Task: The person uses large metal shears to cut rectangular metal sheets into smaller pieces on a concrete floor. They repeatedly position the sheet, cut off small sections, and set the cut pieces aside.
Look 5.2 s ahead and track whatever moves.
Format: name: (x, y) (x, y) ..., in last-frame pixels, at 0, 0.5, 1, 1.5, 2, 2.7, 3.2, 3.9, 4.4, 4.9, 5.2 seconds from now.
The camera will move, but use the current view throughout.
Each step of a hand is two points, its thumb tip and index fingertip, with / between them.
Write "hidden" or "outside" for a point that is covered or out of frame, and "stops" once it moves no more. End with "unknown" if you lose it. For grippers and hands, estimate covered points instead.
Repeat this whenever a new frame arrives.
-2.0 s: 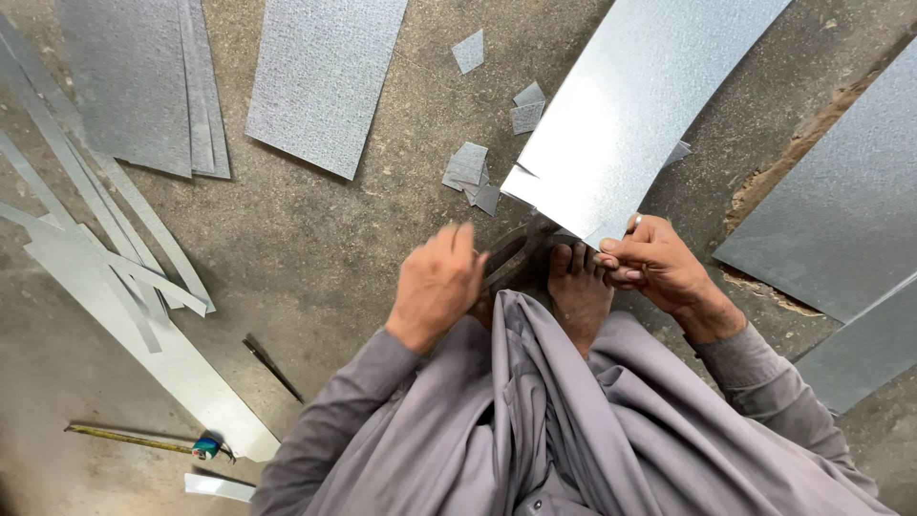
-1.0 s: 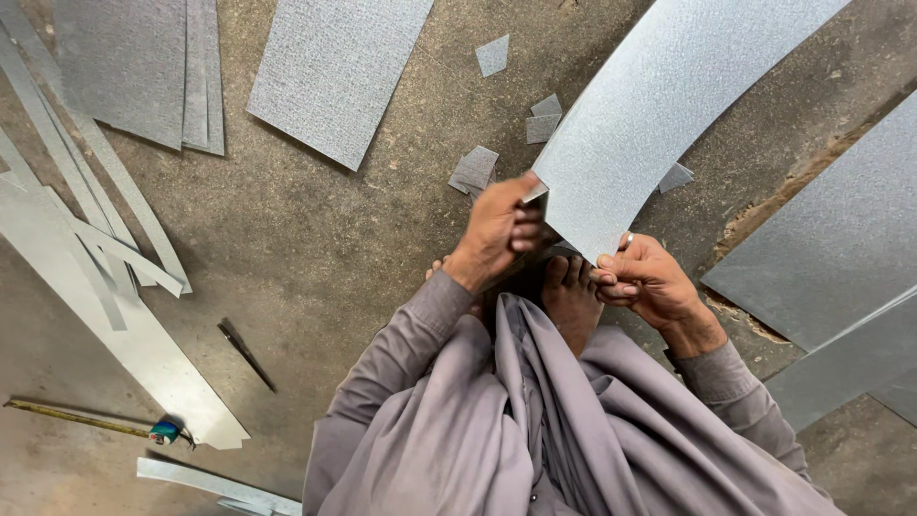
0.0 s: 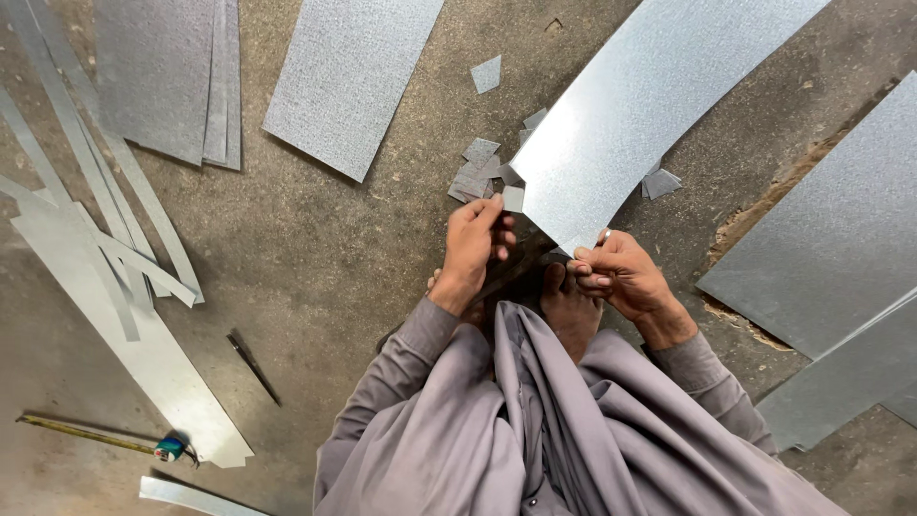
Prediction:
large metal shears: (509, 275) (509, 275) (509, 275) (509, 275) (509, 275) (509, 275) (509, 275) (516, 255) (481, 253) (516, 234) (515, 233)
notched metal sheets: (645, 100) (653, 76) (682, 116) (726, 288) (751, 280) (737, 272) (735, 276) (748, 250) (740, 241) (706, 247) (702, 248)
left hand: (497, 193)/(512, 205) (533, 210)/(535, 216) (484, 273)/(487, 282) (517, 245)/(499, 247) (525, 218)/(492, 217) (523, 215)/(516, 197) (524, 215)/(520, 205) (416, 332)/(425, 313) (420, 359)/(415, 337) (457, 346)/(456, 331) (460, 352)/(457, 333)
right hand: (580, 247)/(588, 269) (547, 231)/(548, 239) (643, 198)/(629, 209) (639, 289)/(629, 287) (602, 283)/(646, 187) (600, 280)/(645, 184) (594, 201)/(640, 162) (657, 130)/(686, 130) (668, 119)/(701, 119) (622, 147)/(647, 134) (620, 150)/(644, 138)

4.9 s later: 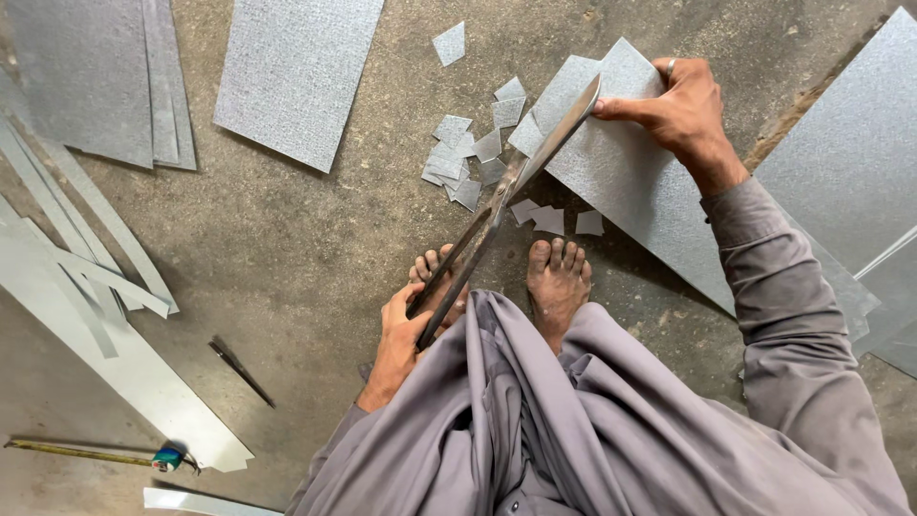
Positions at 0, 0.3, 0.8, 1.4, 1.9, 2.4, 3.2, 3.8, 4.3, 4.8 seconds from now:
large metal shears: (497, 212) (496, 211) (498, 208) (494, 208) (506, 209) (509, 200) (510, 202) (463, 217) stops
notched metal sheets: (695, 208) (691, 209) (690, 210) (687, 212) (681, 213) (674, 210) (669, 215) (731, 185) (698, 258) (707, 270)
small metal offcut: hidden hidden hidden hidden hidden hidden hidden (586, 63) (498, 189) (483, 194)
left hand: (447, 334)/(444, 318) (450, 339)/(445, 320) (444, 327)/(431, 302) (427, 323)/(403, 313) (433, 328)/(404, 297) (432, 317)/(413, 313) (426, 318)/(414, 307) (374, 324)/(358, 305) (473, 233)/(496, 195) (488, 199)/(508, 183)
right hand: (601, 109)/(626, 93) (599, 112)/(624, 98) (596, 115)/(620, 99) (593, 117)/(620, 106) (596, 123)/(609, 105) (597, 115)/(607, 99) (590, 123)/(600, 110) (668, 59)/(694, 56) (578, 164)/(591, 148) (577, 180)/(611, 167)

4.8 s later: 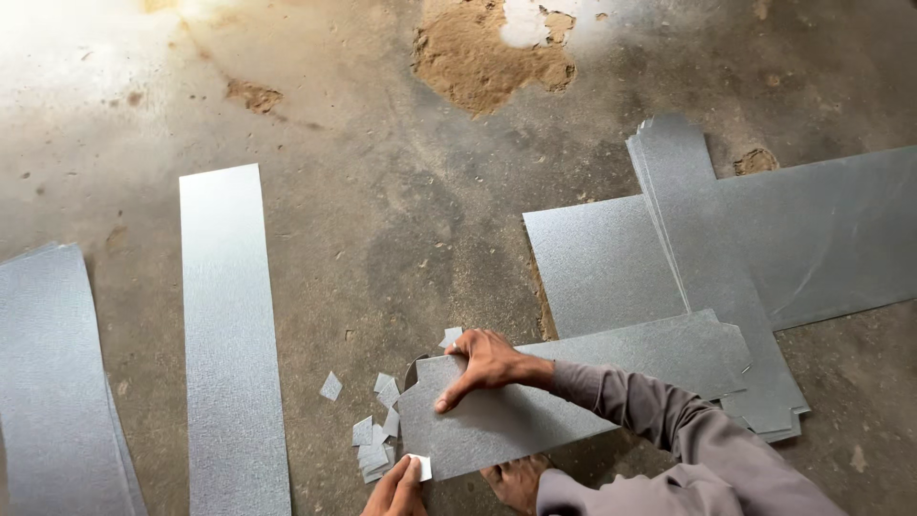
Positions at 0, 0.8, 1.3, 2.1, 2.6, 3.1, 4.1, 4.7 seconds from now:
notched metal sheets: (573, 390) (595, 390) (571, 374) (692, 225) (709, 252) hidden hidden hidden
long rectangular metal sheet: (234, 351) (234, 351) (234, 351) (234, 351) (234, 351) (234, 351) (209, 339) (271, 317)
small metal offcut: (418, 467) (451, 454) (313, 388) (313, 388) (313, 388) (313, 388) hidden hidden
left hand: (411, 468)/(415, 445) (430, 448)/(439, 461) (420, 423)/(421, 421) (384, 333)/(369, 318) (378, 460)/(362, 457) (321, 406)/(295, 397) outside outside
right hand: (443, 409)/(468, 383) (464, 407)/(454, 391) (438, 387)/(443, 364) (756, 262)/(760, 275) (679, 250)/(740, 234) (612, 280)/(635, 258) (422, 451)/(417, 436) (362, 403)/(358, 407)

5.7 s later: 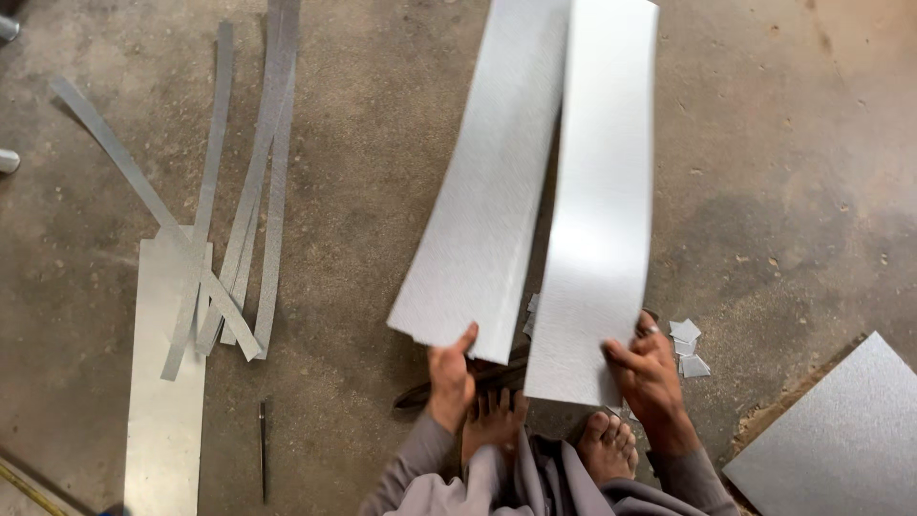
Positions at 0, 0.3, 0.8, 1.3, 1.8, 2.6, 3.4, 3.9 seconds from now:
long rectangular metal sheet: (599, 201) (552, 199) (543, 204) (528, 229) hidden hidden hidden hidden
stack of long metal sheets: (487, 179) (515, 210) (528, 206) (511, 229) (546, 137) (567, 255) outside outside
left hand: (476, 316)/(473, 331) (485, 374)/(513, 395) (476, 286)/(430, 280) (487, 291)/(476, 288) (430, 267)/(426, 266) (423, 360)/(415, 353) (657, 221)/(653, 194) (650, 216)/(652, 192)
right hand: (601, 348)/(613, 320) (555, 338)/(564, 323) (521, 344)/(535, 339) (503, 348)/(512, 344) (556, 358)/(557, 364) (737, 218)/(713, 205) outside outside

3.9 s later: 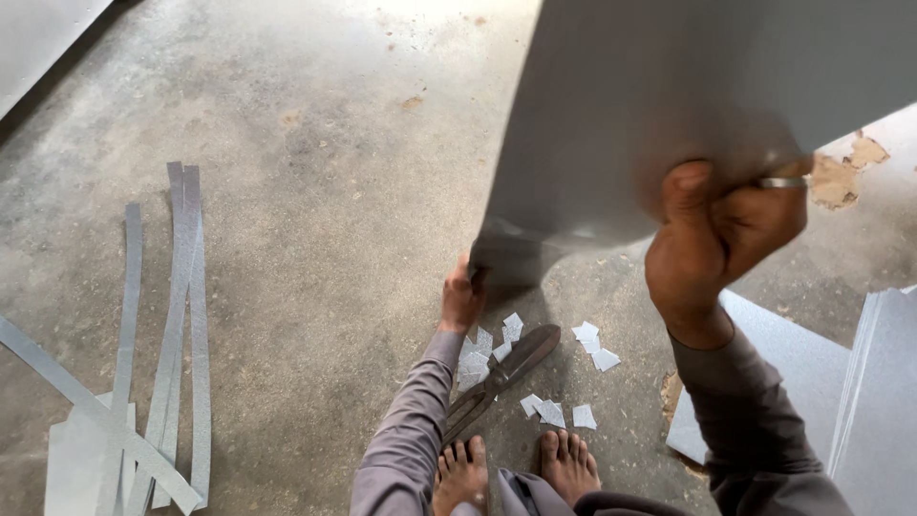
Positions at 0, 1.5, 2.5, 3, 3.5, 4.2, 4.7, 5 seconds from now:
stack of long metal sheets: (645, 122) (674, 160) (568, 317) (587, 278) (570, 325) (567, 331) (566, 334) (573, 325)
left hand: (495, 245)/(490, 228) (487, 253)/(488, 241) (505, 461)/(496, 450) (535, 403)/(535, 394) (528, 396)/(519, 389) (512, 425)/(504, 386) stops
right hand: (706, 169)/(715, 209) (740, 208)/(752, 230) (602, 201)/(610, 219) (615, 279)/(633, 280) (581, 437)/(582, 429) (571, 448)/(590, 419) (571, 432)/(574, 416) (564, 436)/(563, 419)

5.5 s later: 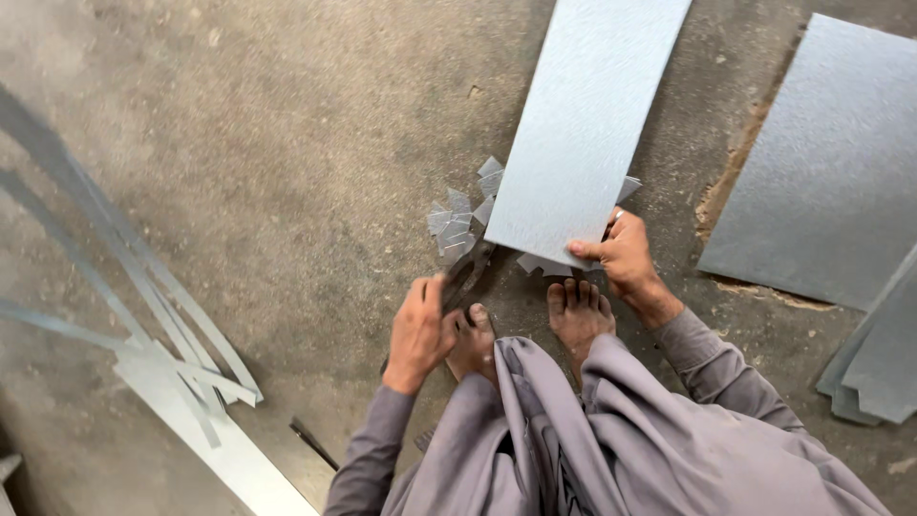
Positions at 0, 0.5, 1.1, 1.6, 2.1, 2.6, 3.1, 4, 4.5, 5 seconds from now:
large metal shears: (466, 275) (459, 294) (456, 269) (457, 256) (457, 260) (460, 261) (459, 259) (459, 255) (453, 254) (451, 256)
stack of long metal sheets: (590, 115) (584, 80) (571, 68) (579, 83) (574, 85) (573, 78) (562, 64) (558, 59) (561, 54) (565, 53)
left hand: (457, 312)/(442, 275) (417, 401)/(417, 376) (484, 387)/(475, 372) (489, 372)/(480, 360) (488, 376)/(467, 366) (482, 382)/(457, 379) (487, 375)/(455, 379) (490, 376)/(455, 374) (491, 367)/(456, 374) (492, 367)/(455, 371)
right hand: (569, 241)/(578, 226) (558, 192)/(578, 184) (530, 200)/(562, 192) (533, 214)/(560, 209) (535, 217)/(563, 216) (531, 214)/(553, 204) (524, 209)/(546, 198) (522, 215)/(550, 220) (522, 216)/(541, 204) (522, 217)/(539, 207)

